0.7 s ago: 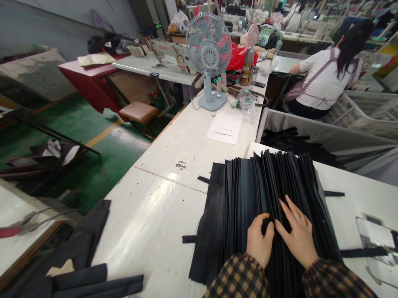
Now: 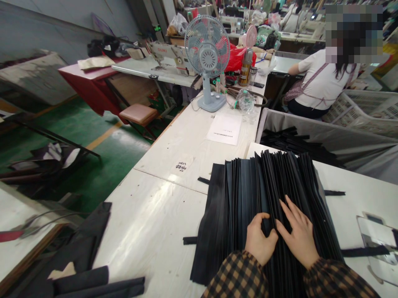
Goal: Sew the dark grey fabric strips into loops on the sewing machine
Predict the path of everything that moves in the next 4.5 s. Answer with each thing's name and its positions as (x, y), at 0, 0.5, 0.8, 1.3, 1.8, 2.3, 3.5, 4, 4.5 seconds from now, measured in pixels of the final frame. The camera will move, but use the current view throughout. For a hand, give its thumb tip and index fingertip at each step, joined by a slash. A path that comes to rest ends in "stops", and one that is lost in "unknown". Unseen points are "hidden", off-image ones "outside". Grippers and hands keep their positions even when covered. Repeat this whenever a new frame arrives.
left hand: (273, 231)/(272, 218) (265, 234)/(272, 221) (265, 220)/(268, 220) (268, 224)/(271, 220) (261, 223)/(263, 219) (280, 233)/(277, 223) (270, 226)/(272, 219) (271, 228)/(269, 215) (273, 226)/(273, 219)

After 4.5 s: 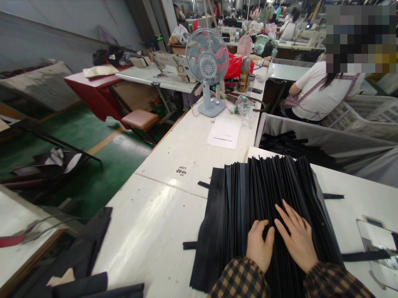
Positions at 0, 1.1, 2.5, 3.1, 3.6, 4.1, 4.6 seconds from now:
left hand: (272, 229)/(272, 222) (263, 235)/(267, 216) (277, 224)/(276, 223) (273, 229)/(274, 219) (274, 228)/(275, 220) (278, 230)/(280, 223) (272, 230)/(269, 215)
right hand: (278, 224)/(277, 207) (281, 226)/(279, 206) (285, 228)/(283, 208) stops

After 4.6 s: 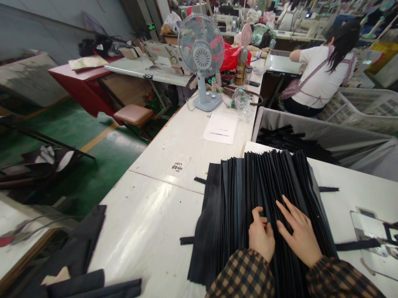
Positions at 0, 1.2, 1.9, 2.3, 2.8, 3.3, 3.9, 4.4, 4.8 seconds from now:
stack of dark grey fabric strips: (261, 219) (261, 220) (260, 220) (260, 220) (261, 219) (261, 219) (260, 216) (260, 212) (259, 210)
left hand: (268, 225)/(264, 211) (268, 225)/(265, 210) (276, 222)/(277, 221) (270, 227)/(275, 215) (274, 225)/(272, 210) (275, 223)/(278, 219) (273, 221)/(278, 220) (267, 224)/(274, 217) (278, 221)/(273, 210)

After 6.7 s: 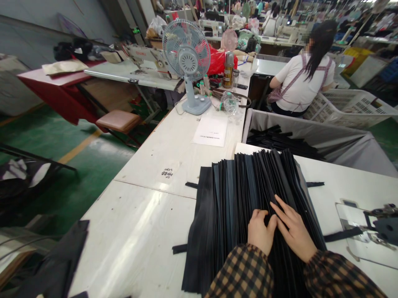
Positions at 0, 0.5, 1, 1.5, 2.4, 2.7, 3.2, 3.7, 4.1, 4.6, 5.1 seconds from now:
left hand: (270, 217)/(272, 214) (267, 223)/(271, 213) (265, 226)/(268, 211) (263, 223)/(265, 212) (269, 218)/(272, 223) (264, 222)/(267, 210) (270, 219)/(274, 220) (267, 223)/(272, 213) (269, 221)/(272, 215) (269, 220)/(272, 214) (272, 219)/(275, 219)
right hand: (278, 221)/(272, 205) (280, 221)/(273, 204) (280, 222)/(273, 205) (279, 223)/(273, 205) (277, 223)/(276, 202) (282, 222)/(279, 202) (283, 223)/(283, 202) (287, 225)/(283, 201) (287, 224)/(283, 201) (285, 224)/(284, 203) (283, 223)/(283, 203)

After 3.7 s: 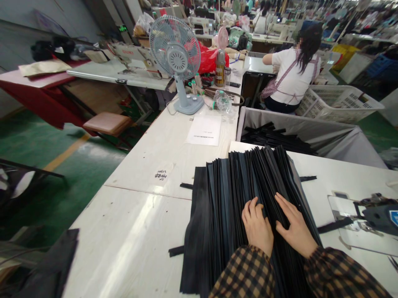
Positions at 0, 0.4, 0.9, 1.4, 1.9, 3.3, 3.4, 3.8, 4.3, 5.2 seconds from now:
left hand: (262, 220)/(266, 210) (264, 218)/(267, 212) (264, 218)/(266, 211) (266, 216)/(270, 216) (265, 218)/(268, 211) (267, 216)/(270, 214) (266, 217)/(270, 214) (268, 217)/(270, 213) (266, 218)/(270, 210) (276, 217)/(273, 214)

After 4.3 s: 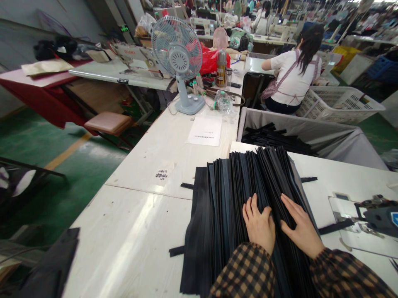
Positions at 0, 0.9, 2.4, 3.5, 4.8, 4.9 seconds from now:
left hand: (267, 218)/(271, 211) (277, 217)/(274, 215) (271, 216)/(274, 214) (271, 221)/(272, 207) (280, 217)/(276, 215) (275, 218)/(274, 210)

